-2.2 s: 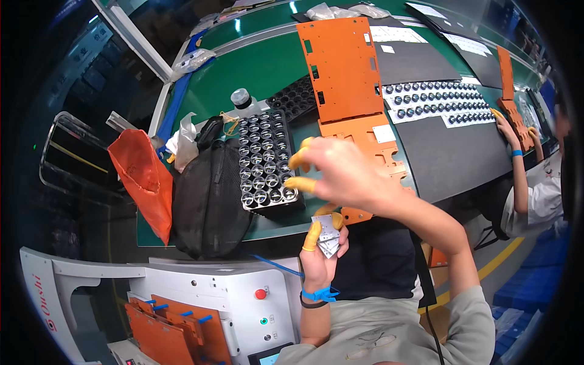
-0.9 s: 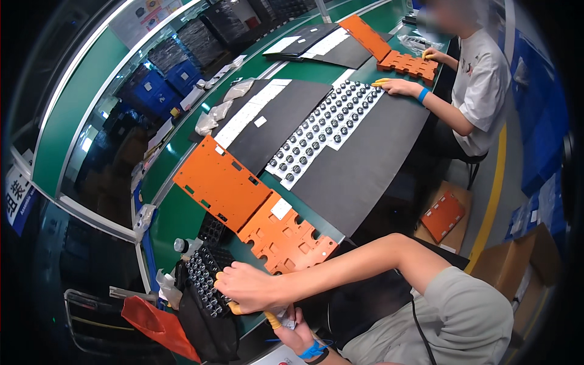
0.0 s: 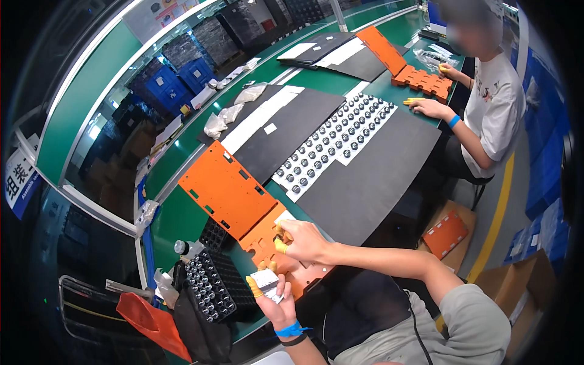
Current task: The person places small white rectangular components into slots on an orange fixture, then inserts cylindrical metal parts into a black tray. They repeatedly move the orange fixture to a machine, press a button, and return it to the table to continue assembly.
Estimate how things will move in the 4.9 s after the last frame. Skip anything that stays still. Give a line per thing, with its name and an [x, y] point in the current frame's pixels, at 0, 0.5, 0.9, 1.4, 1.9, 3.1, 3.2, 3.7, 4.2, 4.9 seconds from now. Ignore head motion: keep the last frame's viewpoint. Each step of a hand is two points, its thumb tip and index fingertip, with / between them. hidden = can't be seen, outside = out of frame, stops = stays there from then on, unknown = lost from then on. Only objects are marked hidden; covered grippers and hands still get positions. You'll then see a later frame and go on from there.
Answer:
stack of white plates: [268, 285] [269, 285] [267, 286] [264, 294] [265, 287] [293, 313] [291, 314] [289, 300] [286, 288] [282, 293]
white square plate: hidden hidden hidden hidden hidden [304, 293] [304, 295] [298, 281] [308, 226] [305, 231]
black cylindrical part: [280, 237] [276, 243] [276, 238] [271, 284] [274, 281] [309, 291] [309, 292] [305, 280] hidden hidden
left hand: [250, 279]/[260, 263] [252, 282]/[261, 265] [256, 289]/[259, 269] [256, 299]/[261, 269] [264, 291]/[268, 265] [328, 296]/[289, 287] [329, 297]/[288, 287] [312, 282]/[286, 272] [293, 272]/[290, 263] [292, 292]/[273, 271]
right hand: [278, 243]/[282, 233] [279, 248]/[284, 239] [279, 244]/[278, 233] [282, 287]/[265, 275] [285, 283]/[268, 271] [318, 295]/[308, 283] [320, 295]/[309, 283] [320, 285]/[313, 275] [310, 225]/[321, 224] [307, 233]/[329, 226]

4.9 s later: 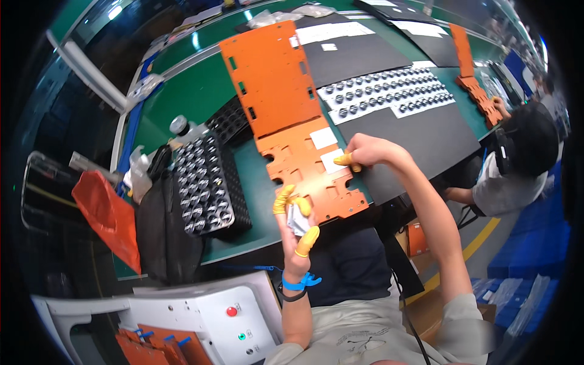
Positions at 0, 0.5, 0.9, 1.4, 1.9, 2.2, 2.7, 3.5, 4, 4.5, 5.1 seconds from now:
stack of white plates: [297, 220] [283, 254] [275, 258] [276, 251] [282, 268] [286, 271] [305, 244] [287, 245] [267, 257] [264, 254] [284, 244]
white square plate: hidden hidden hidden hidden [296, 252] [298, 254] [337, 195] [346, 185] stops
black cylindrical part: hidden hidden hidden [291, 246] [307, 249] [309, 252] [347, 192] hidden hidden hidden hidden
black cylindrical part: hidden hidden hidden hidden hidden hidden hidden hidden hidden [217, 202] [302, 240]
left hand: [314, 223]/[294, 189] [273, 251]/[281, 224] [259, 249]/[270, 229] [258, 249]/[270, 227] [293, 265]/[279, 238] [296, 266]/[280, 237] [294, 236]/[301, 216] [288, 251]/[283, 225] [247, 246]/[268, 235] [242, 249]/[263, 231] [280, 250]/[279, 217]
right hand: [336, 163]/[359, 167] [251, 194]/[255, 180] [215, 194]/[223, 182] [300, 252]/[294, 233] [319, 258]/[307, 238] [322, 260]/[311, 241] [343, 203]/[347, 188] [352, 175]/[366, 176] [211, 185]/[220, 172] [222, 212]/[228, 193] [312, 249]/[304, 233]

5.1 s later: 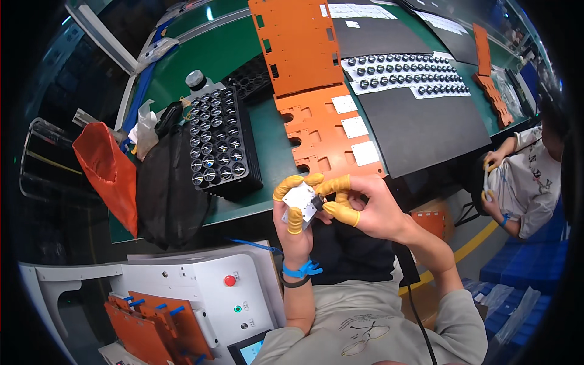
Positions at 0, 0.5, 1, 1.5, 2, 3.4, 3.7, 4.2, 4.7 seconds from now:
stack of white plates: [299, 204] [308, 213] [306, 218] [311, 211] [306, 211] hidden hidden [283, 211] [289, 220]
white square plate: hidden [319, 199] [321, 205] [321, 193] [354, 188] [309, 169] stops
black cylindrical part: [318, 202] [328, 203] [326, 204] [324, 193] [343, 185] hidden hidden hidden hidden
left hand: [296, 209]/[295, 177] [329, 213]/[311, 184] [345, 220]/[312, 193] [337, 198]/[306, 183] [328, 198]/[309, 177] [301, 173]/[291, 180] [303, 181]/[289, 177] [305, 199]/[293, 194] [281, 208]/[294, 193]
right hand: [329, 212]/[322, 193] [341, 212]/[336, 194] [341, 218]/[330, 194] [325, 209]/[330, 186] [341, 200]/[343, 176] [309, 223]/[306, 180] [239, 171]/[241, 143] [222, 126]/[233, 116] [279, 159]/[288, 146]

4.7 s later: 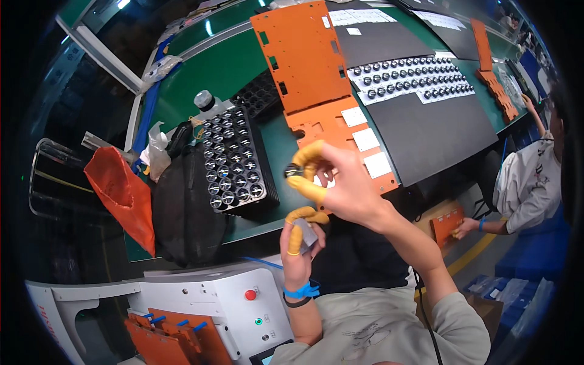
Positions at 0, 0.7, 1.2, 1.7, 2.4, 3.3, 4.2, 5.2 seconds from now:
stack of white plates: [306, 235] [323, 235] [334, 250] [347, 259] [370, 230] hidden hidden hidden
white square plate: hidden hidden [357, 228] [378, 243] [392, 219] [391, 202] [307, 158] [311, 157]
black cylindrical part: [293, 172] [354, 230] [353, 227] [373, 239] hidden [384, 198] hidden hidden
left hand: [298, 224]/[309, 209] [314, 237]/[316, 216] [364, 244]/[333, 230] [381, 263]/[353, 241] [402, 222]/[378, 211] [380, 206]/[377, 194] [294, 168]/[288, 168] [306, 192]/[299, 195]
right hand: [294, 180]/[302, 166] [353, 243]/[355, 219] [362, 235]/[354, 218] [381, 247]/[373, 229] [382, 227]/[385, 202] [380, 213]/[383, 187] [381, 198]/[382, 180] [341, 218]/[334, 200]

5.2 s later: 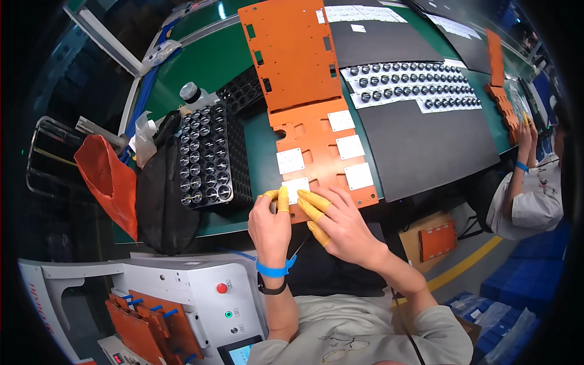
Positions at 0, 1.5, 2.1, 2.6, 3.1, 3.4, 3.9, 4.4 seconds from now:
white square plate: hidden [258, 245] [251, 250] [265, 253] [257, 232] [301, 203] [296, 160] [274, 128]
black cylindrical part: hidden hidden [254, 246] [276, 251] [266, 230] [302, 197] hidden hidden
left hand: [283, 194]/[277, 197] [253, 247]/[258, 219] [249, 270]/[245, 222] [289, 270]/[249, 232] [277, 241]/[244, 217] [314, 231]/[276, 201] [289, 164]/[282, 171] [260, 134]/[257, 136]
right hand: [315, 227]/[309, 207] [211, 131]/[225, 122] [265, 252]/[252, 234] [287, 259]/[273, 241] [288, 248]/[275, 227] [298, 214]/[298, 193] [333, 193]/[338, 160] [352, 189]/[356, 160]

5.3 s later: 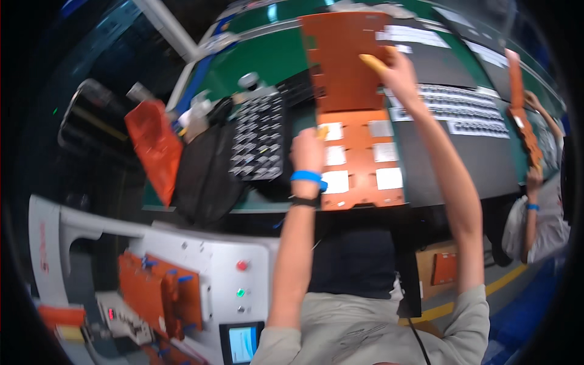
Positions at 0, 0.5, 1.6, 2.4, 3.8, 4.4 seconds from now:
orange hinged fixture: [351, 111] [363, 151] [367, 159] [196, 340] outside outside
left hand: [320, 131]/[315, 139] [327, 194]/[316, 182] [341, 206]/[339, 199] outside outside [244, 360]/outside
right hand: [363, 59]/[374, 50] [394, 168]/[386, 152] [401, 159]/[392, 159] [186, 361]/[182, 335] [184, 335]/[154, 327] [182, 299]/[160, 299]

